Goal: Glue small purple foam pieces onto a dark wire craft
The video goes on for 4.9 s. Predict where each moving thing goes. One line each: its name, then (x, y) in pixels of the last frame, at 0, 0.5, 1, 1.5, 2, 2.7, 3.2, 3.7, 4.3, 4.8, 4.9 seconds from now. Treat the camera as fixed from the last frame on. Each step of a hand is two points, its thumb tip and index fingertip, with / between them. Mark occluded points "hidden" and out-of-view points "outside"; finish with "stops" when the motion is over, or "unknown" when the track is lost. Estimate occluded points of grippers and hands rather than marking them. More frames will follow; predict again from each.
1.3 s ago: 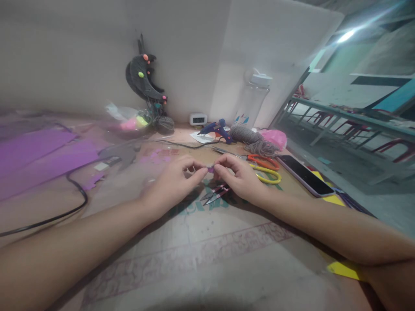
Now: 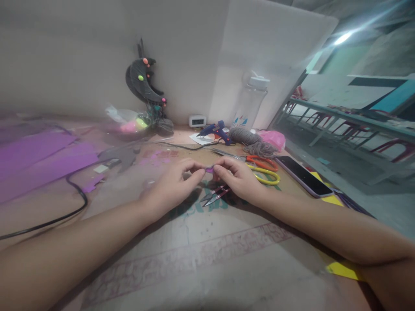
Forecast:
pink thread snips: (216, 195) (215, 195) (216, 182) (221, 166) (218, 168) (219, 167) (220, 167) (222, 207) stops
right hand: (214, 168)/(215, 176) (220, 191)/(216, 181) (225, 183)/(210, 181) (224, 171)/(216, 161) (223, 170)/(217, 163) (223, 172)/(216, 163) (224, 166)/(216, 152) (219, 172)/(213, 171) (212, 173)/(213, 177) (212, 176)/(209, 178) (209, 183)/(203, 171)

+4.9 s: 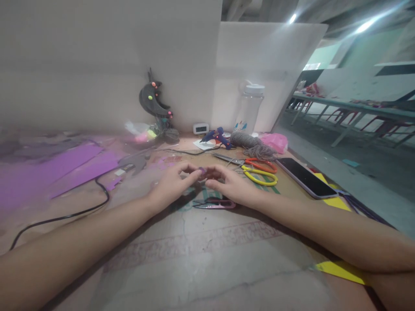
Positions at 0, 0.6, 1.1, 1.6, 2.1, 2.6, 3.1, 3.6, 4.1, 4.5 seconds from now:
small purple foam piece on a dark strand: (204, 171) (204, 174) (206, 173) (209, 171) (208, 169) (209, 168) (206, 169) (208, 177) (209, 184) (210, 185)
pink thread snips: (216, 204) (216, 204) (216, 204) (216, 204) (216, 204) (216, 204) (216, 204) (208, 203) (221, 171) (221, 179)
left hand: (203, 171)/(201, 177) (204, 173)/(201, 179) (198, 168)/(205, 176) (193, 161)/(189, 171) (202, 173)/(204, 173) (199, 173)/(204, 166) (202, 172)/(201, 175) (203, 179)/(202, 179) (205, 185)/(206, 184) (205, 185)/(207, 185)
right hand: (204, 183)/(200, 173) (204, 177)/(200, 172) (208, 171)/(210, 177) (210, 169)/(211, 175) (210, 169)/(209, 172) (212, 168)/(209, 171) (210, 172)/(207, 171) (211, 207)/(212, 205) (226, 172)/(212, 165) (225, 180)/(213, 174)

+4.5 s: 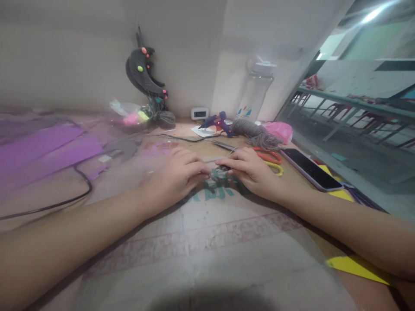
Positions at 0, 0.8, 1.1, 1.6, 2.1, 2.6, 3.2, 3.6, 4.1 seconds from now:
small purple foam piece on a dark strand: (212, 175) (214, 175) (213, 175) (213, 173) (211, 170) (209, 167) (212, 165) (210, 169) (209, 166)
pink thread snips: (225, 169) (222, 176) (222, 178) (223, 176) (222, 177) (225, 163) hidden hidden hidden
right hand: (229, 170)/(215, 164) (225, 177)/(212, 174) (224, 177)/(213, 175) (225, 177)/(212, 171) (225, 176)/(214, 176) (226, 165)/(217, 155) (215, 165)/(214, 168) (213, 170)/(213, 175) (207, 183)/(208, 183)

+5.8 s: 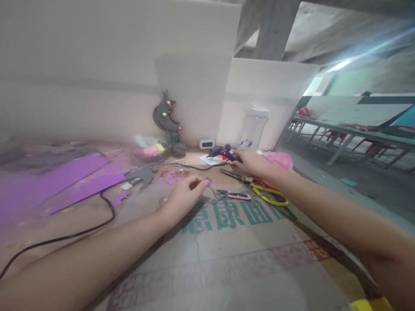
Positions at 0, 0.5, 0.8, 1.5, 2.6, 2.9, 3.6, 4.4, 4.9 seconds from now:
small purple foam piece on a dark strand: (209, 181) (210, 185) (209, 188) (219, 192) (213, 188) stops
blue hot glue gun: (224, 153) (225, 150) (239, 147) (240, 176) (251, 196) (249, 196) stops
left hand: (210, 180)/(209, 186) (212, 183)/(209, 188) (210, 186)/(206, 189) (219, 190)/(215, 197) (213, 186)/(207, 194) stops
right hand: (231, 163)/(232, 156) (228, 156)/(229, 153) (234, 157)/(238, 162) (225, 189)/(228, 187) (242, 203)/(246, 204) (239, 202)/(246, 204) stops

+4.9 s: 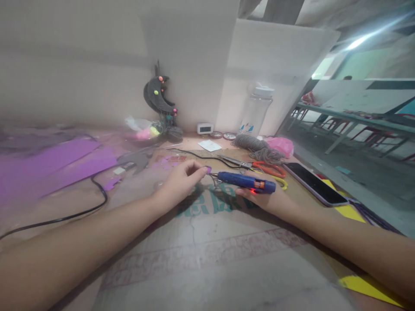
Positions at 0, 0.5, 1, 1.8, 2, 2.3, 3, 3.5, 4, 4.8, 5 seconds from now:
small purple foam piece on a dark strand: (209, 170) (208, 170) (209, 172) (209, 172) (209, 172) (209, 171) (209, 172) (208, 169) (208, 172) (216, 180) (216, 181)
blue hot glue gun: (245, 181) (246, 181) (245, 181) (247, 179) (249, 173) (263, 149) (221, 137) stops
left hand: (210, 168)/(204, 176) (209, 168)/(204, 176) (210, 169)/(205, 177) (210, 170)/(206, 177) (210, 170)/(205, 177) (209, 170)/(206, 176) (209, 171)/(207, 177) (209, 168)/(205, 174) (210, 169)/(206, 177) (214, 179)/(210, 187) (215, 180)/(211, 188)
right hand: (236, 188)/(243, 190) (236, 188)/(242, 188) (235, 188)/(240, 188) (236, 186)/(241, 186) (239, 179)/(243, 181) (252, 157)/(246, 163) (220, 141)/(221, 139) (226, 158)/(229, 157) (220, 180)/(219, 178) (221, 177)/(221, 181) (218, 178)/(219, 182)

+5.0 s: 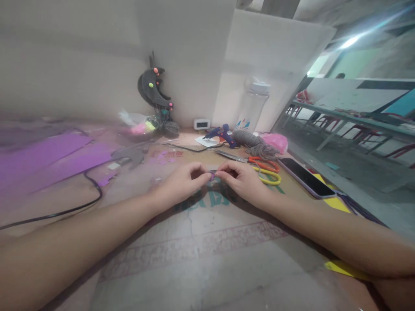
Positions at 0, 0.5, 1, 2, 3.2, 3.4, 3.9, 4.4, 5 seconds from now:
left hand: (212, 175)/(208, 182) (212, 170)/(209, 183) (213, 179)/(210, 186) (206, 165)/(204, 169) (212, 171)/(212, 178) (213, 173)/(209, 182) stops

